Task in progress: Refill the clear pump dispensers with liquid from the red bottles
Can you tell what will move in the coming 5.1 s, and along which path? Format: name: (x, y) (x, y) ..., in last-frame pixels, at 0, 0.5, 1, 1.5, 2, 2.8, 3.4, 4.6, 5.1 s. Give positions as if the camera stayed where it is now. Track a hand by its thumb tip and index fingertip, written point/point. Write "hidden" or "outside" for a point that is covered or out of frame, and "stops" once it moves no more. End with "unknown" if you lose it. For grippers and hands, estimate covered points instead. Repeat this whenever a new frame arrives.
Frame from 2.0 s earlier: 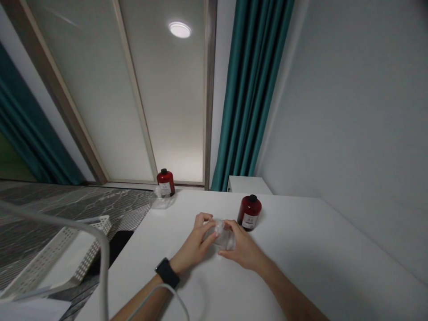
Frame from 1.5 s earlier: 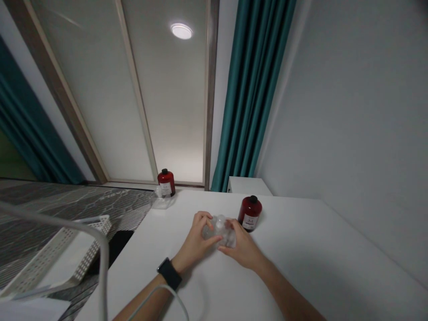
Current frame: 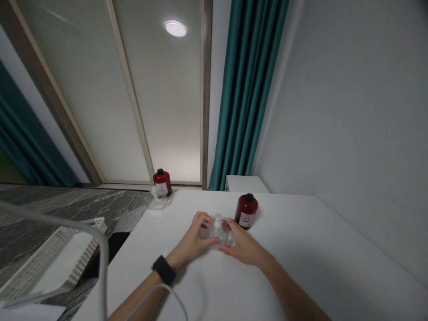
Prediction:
white pump head with tube: (218, 221) (218, 221) (218, 221) (218, 221) (216, 223) (197, 209) (198, 209) (193, 211) (194, 218)
left hand: (218, 238)/(214, 225) (218, 238)/(215, 225) (218, 238)/(216, 222) (218, 238)/(215, 223) (216, 230)/(218, 224) (198, 211)/(199, 211) (198, 211)/(200, 209) (195, 215)/(191, 213) (195, 223)/(192, 218)

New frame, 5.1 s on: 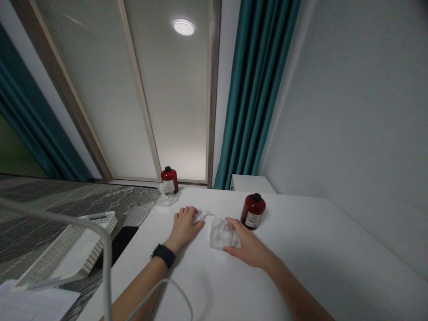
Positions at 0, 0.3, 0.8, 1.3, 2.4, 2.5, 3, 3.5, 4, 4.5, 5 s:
clear square dispenser bottle: (223, 235) (223, 234) (223, 234) (223, 234) (226, 232) (225, 231) (220, 220) (218, 214) stops
white pump head with tube: (200, 216) (200, 217) (199, 215) (199, 214) (194, 223) stops
red bottle with white label: (253, 212) (253, 212) (253, 212) (253, 212) (253, 212) (253, 212) (248, 217) (226, 231) (226, 233) (223, 233) (228, 231)
black screw cap: (257, 197) (257, 197) (257, 197) (257, 197) (257, 197) (257, 197) (252, 202) (223, 222) (221, 225) (218, 227) (223, 223)
left hand: (201, 221)/(198, 216) (201, 223)/(198, 217) (199, 219)/(197, 217) (199, 220)/(197, 214) (217, 235)/(218, 227) (217, 234)/(218, 227) (214, 222)/(212, 218) (219, 232)/(222, 216) (220, 229)/(227, 219) (223, 229)/(217, 227) (219, 229)/(221, 224)
right hand: (226, 249)/(224, 220) (226, 249)/(224, 219) (226, 249)/(224, 220) (227, 249)/(224, 220) (252, 207)/(265, 197) (248, 207)/(264, 196) (243, 214)/(254, 198) (220, 241)/(231, 208) (219, 244)/(227, 211) (219, 244)/(227, 211) (222, 241)/(230, 210)

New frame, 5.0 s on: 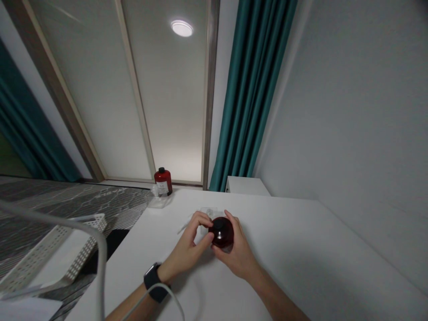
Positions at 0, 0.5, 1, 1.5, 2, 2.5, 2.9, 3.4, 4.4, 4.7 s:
clear square dispenser bottle: (211, 215) (211, 215) (211, 215) (211, 215) (211, 215) (211, 215) (211, 215) (211, 215) (211, 215) (205, 226)
red bottle with white label: (221, 234) (222, 234) (219, 235) (220, 235) (220, 235) (219, 235) (220, 234) (223, 233) (230, 232) (230, 230)
black screw cap: (217, 226) (218, 226) (215, 227) (216, 227) (215, 226) (205, 218) (185, 208) (177, 215) stops
left hand: (213, 232)/(215, 227) (212, 234)/(215, 217) (212, 233)/(216, 221) (212, 233)/(215, 221) (212, 234)/(213, 228) (204, 223)/(205, 217) (186, 210)/(186, 203) (178, 218)/(182, 213) (207, 232)/(207, 215) (208, 233)/(206, 216)
right hand: (216, 244)/(224, 212) (216, 245)/(224, 212) (214, 247)/(222, 213) (214, 247)/(222, 213) (213, 247)/(221, 214) (214, 248)/(222, 214) (215, 246)/(223, 213) (218, 243)/(226, 213) (231, 234)/(233, 211) (233, 231)/(235, 210)

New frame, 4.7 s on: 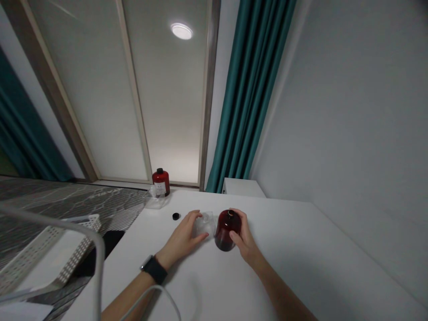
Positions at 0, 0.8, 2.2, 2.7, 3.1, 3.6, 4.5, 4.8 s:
clear square dispenser bottle: (205, 225) (203, 229) (207, 247) (209, 250) stops
red bottle with white label: (227, 230) (228, 229) (239, 246) stops
left hand: (205, 233)/(203, 217) (209, 239)/(204, 214) (216, 264)/(218, 229) (218, 268)/(220, 234) (222, 268)/(220, 236) (220, 267)/(219, 234) (221, 269)/(218, 238) (220, 269)/(218, 239)
right hand: (230, 231)/(232, 211) (223, 233)/(234, 208) (237, 260)/(225, 233) (239, 262)/(223, 238) (241, 260)/(223, 239) (242, 261)/(226, 238) (242, 259)/(224, 238) (240, 258)/(223, 238)

